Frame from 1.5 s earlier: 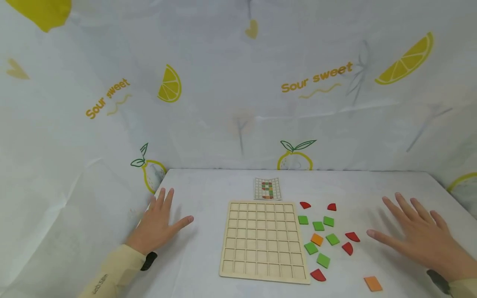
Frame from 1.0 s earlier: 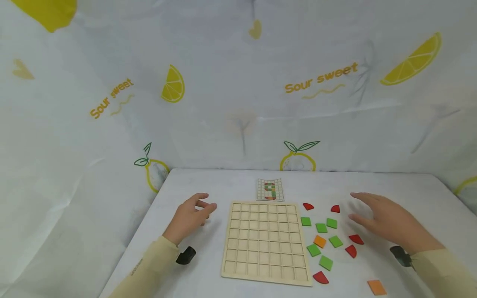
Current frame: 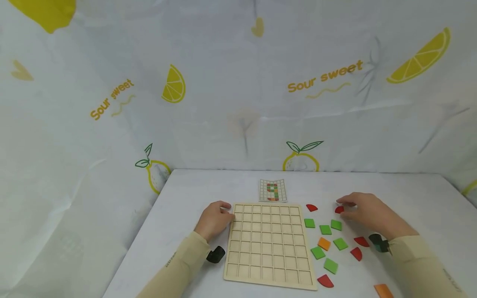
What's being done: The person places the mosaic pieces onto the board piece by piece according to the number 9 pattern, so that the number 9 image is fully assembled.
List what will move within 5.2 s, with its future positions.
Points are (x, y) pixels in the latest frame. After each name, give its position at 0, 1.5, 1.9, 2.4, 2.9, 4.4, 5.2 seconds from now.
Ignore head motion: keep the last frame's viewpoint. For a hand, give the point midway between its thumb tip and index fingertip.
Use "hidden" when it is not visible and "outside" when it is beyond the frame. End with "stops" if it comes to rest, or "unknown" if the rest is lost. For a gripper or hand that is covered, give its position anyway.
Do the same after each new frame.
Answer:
red quarter-circle tile: (339, 209) (339, 208) (339, 209) (321, 203) (269, 207) (257, 216) (257, 216)
right hand: (348, 211) (348, 212) (348, 213) (330, 208) (276, 210) (263, 219) (263, 219)

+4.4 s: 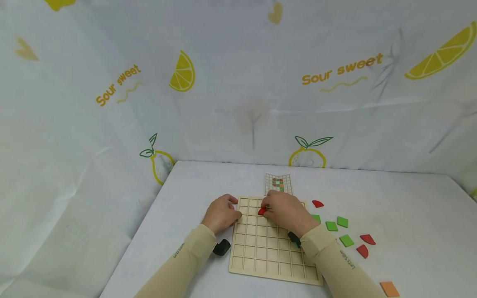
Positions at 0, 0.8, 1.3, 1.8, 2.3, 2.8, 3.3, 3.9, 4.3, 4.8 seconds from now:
green square tile: (342, 222) (342, 222) (342, 222) (342, 222) (342, 222) (343, 219) (342, 218) (337, 215) (314, 207) (290, 206)
right hand: (269, 214) (269, 214) (270, 215) (311, 208) (353, 222) (353, 223) (352, 223) (346, 218) (323, 212) (298, 209)

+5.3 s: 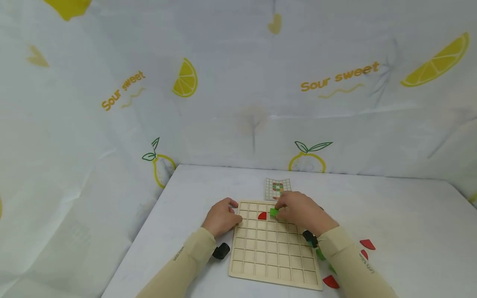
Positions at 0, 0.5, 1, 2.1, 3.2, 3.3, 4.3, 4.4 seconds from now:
right hand: (282, 216) (280, 219) (279, 220) (279, 219) (323, 220) (331, 225) (340, 232) (341, 232)

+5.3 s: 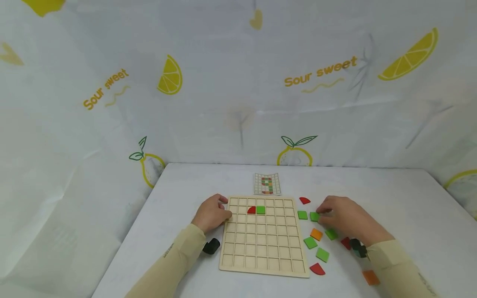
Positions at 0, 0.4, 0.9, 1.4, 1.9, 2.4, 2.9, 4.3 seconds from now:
green square tile: (315, 216) (294, 210) (264, 208) (251, 214) (251, 217) stops
right hand: (324, 219) (303, 213) (272, 212) (260, 217) (259, 221) (258, 221) (258, 221) (305, 204)

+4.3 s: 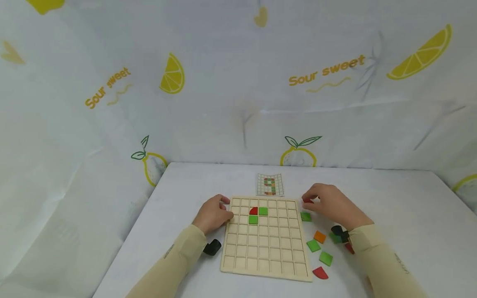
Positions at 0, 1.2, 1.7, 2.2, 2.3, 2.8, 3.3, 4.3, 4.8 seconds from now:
red quarter-circle tile: (308, 201) (306, 201) (307, 201) (306, 201) (306, 200) (296, 201) (276, 205) (271, 209) (271, 209)
right hand: (308, 206) (313, 205) (313, 206) (313, 206) (312, 206) (300, 208) (281, 211) (277, 215) (277, 215)

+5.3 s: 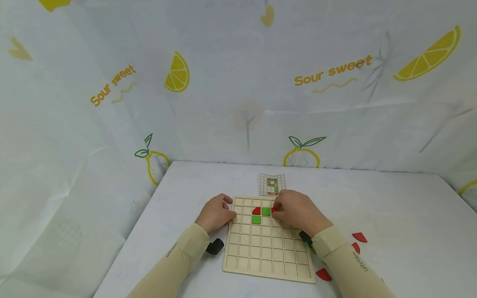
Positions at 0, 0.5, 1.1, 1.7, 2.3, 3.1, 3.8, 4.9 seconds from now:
green square tile: (309, 218) (309, 218) (309, 218) (309, 217) (312, 214) (291, 211) (278, 219) (276, 220)
right hand: (281, 216) (288, 213) (320, 219) (318, 222) (322, 219) (299, 216) (286, 224) (285, 224)

